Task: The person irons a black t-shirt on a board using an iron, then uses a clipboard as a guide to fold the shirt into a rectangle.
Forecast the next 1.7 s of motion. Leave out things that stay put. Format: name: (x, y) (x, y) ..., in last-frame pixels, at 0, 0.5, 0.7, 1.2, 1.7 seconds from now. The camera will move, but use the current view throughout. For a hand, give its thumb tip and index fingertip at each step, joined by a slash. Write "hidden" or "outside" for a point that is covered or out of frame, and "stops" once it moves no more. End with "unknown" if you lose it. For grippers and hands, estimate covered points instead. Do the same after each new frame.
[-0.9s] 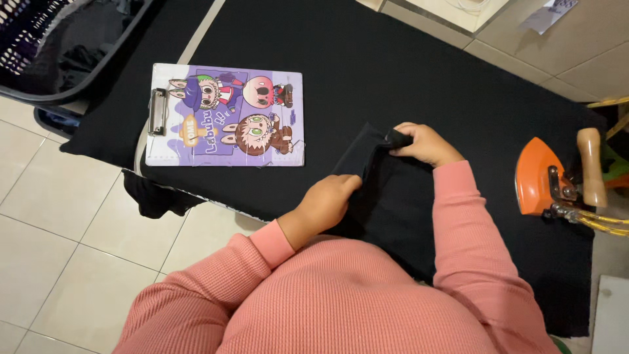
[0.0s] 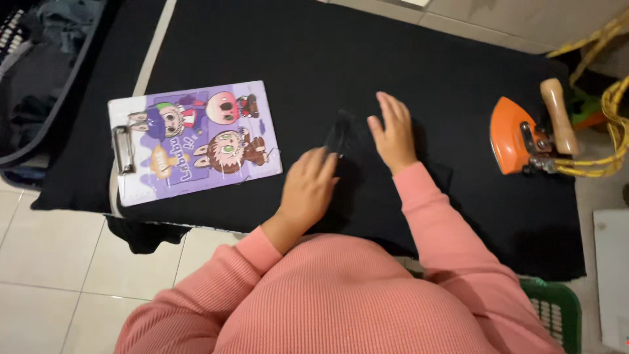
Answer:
black t-shirt: (374, 180) (387, 201) (377, 192) (382, 186) (481, 296)
left hand: (337, 178)/(336, 156) (369, 143)/(357, 119) (339, 141)/(325, 122) (323, 166)/(335, 139) (443, 259)/(470, 243)
right hand: (370, 119)/(377, 96) (439, 186)/(458, 176) (442, 204)/(444, 206) (436, 205)/(444, 188) outside/(541, 351)

